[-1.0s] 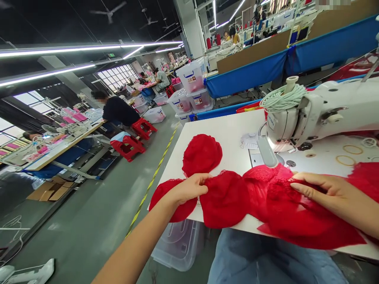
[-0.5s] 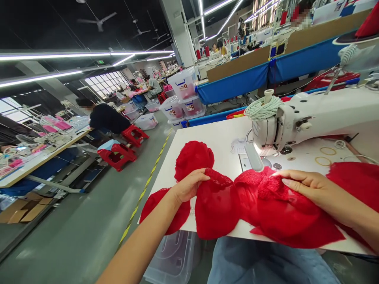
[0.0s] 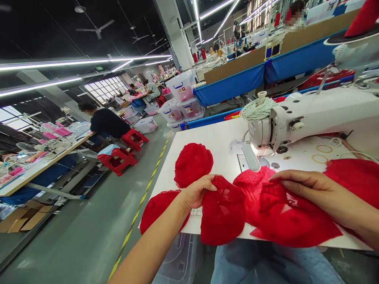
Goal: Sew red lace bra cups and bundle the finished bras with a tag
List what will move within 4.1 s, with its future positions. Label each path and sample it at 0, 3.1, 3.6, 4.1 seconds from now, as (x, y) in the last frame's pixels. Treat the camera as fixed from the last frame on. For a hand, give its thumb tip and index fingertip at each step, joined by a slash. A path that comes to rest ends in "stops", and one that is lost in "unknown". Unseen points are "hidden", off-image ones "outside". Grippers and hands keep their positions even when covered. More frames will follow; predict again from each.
red lace bra cup: (160, 211) (169, 220) (233, 249) (266, 224)
stack of red lace cups: (284, 210) hidden hidden (268, 212)
left hand: (216, 190)/(222, 185) (177, 205)/(177, 203) (237, 227)/(239, 232) (255, 185)/(254, 189)

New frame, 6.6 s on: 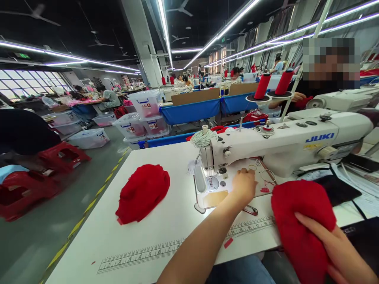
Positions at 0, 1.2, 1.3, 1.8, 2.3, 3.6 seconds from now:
red-handled thread snips: (250, 210) (231, 239) (231, 235) (235, 215) stops
rubber band: hidden (188, 204) (187, 204) (96, 178) (140, 219) (161, 221)
left hand: (254, 183)/(255, 178) (189, 191)/(186, 199) (185, 191)/(182, 198) (96, 182)/(105, 169) (141, 225)/(156, 210) (109, 238)/(120, 226)

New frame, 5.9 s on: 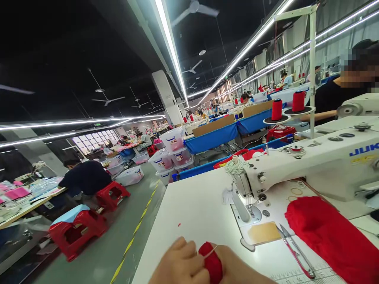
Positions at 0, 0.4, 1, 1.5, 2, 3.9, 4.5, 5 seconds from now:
round stack of red bra cups: (211, 262) outside (202, 271) (203, 256) (210, 257) (203, 267) stops
long stack of red fabric pieces: (332, 237) (332, 237) (332, 237) (332, 237) (332, 237) hidden hidden outside
rubber band: (210, 252) (200, 267) (201, 250) (200, 239) (208, 240) (200, 244) (200, 244) (200, 247)
white paper tag: (227, 196) (227, 196) (227, 196) (217, 210) (215, 208) (212, 215) (201, 199) (191, 254)
left hand: (206, 264)/(195, 283) (210, 275)/(201, 277) (199, 255)/(195, 252) (191, 249)/(188, 239) (208, 254)/(202, 239) (204, 220)/(209, 221) (202, 193)/(200, 195) (195, 245)/(193, 237)
right hand: outside/(218, 279) (205, 257)/(215, 255) (216, 229)/(215, 224) (216, 230)/(215, 225) (214, 220)/(214, 211) unknown

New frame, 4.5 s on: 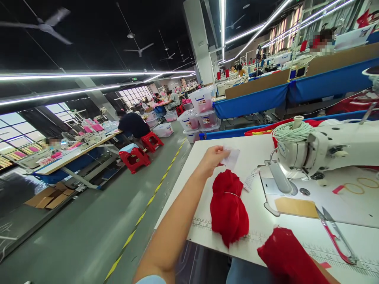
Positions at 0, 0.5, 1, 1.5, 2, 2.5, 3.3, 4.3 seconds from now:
round stack of red bra cups: (229, 207) (229, 207) (229, 207) (229, 207) (229, 207) (221, 185) (218, 185) (214, 187)
long stack of red fabric pieces: hidden (227, 232) (228, 232) (231, 233) (234, 233) (229, 222) (226, 233) (226, 230)
rubber band: (227, 193) (226, 195) (225, 197) (229, 197) (232, 200) hidden hidden (228, 197)
white paper tag: (230, 158) (215, 197) (218, 210) (223, 205) (225, 212) (227, 216) (216, 223) (216, 212)
left hand: (233, 152)/(229, 154) (219, 192)/(216, 186) (219, 194)/(222, 185) (225, 197)/(227, 193) (229, 199)/(232, 198) (229, 203)/(229, 202) (219, 195)/(216, 195) (221, 217)/(215, 200)

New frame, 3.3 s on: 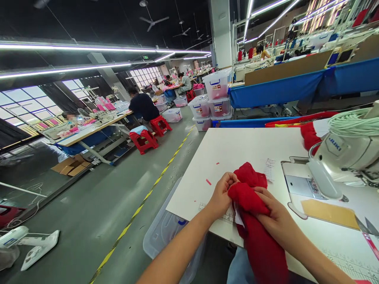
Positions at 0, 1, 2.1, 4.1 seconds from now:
round stack of red bra cups: (249, 177) (242, 178) (242, 180) (189, 178)
long stack of red fabric pieces: (261, 233) (262, 232) (258, 234) (214, 219)
rubber band: hidden (252, 190) (265, 201) hidden
white paper tag: (239, 216) (236, 204) (231, 202) (191, 218)
left hand: (241, 186)/(236, 185) (239, 208)/(232, 191) (239, 201)/(240, 202) (195, 206)/(187, 193)
right hand: (252, 206)/(242, 199) (261, 197)/(256, 186) (257, 212)/(251, 203) (217, 217)/(216, 197)

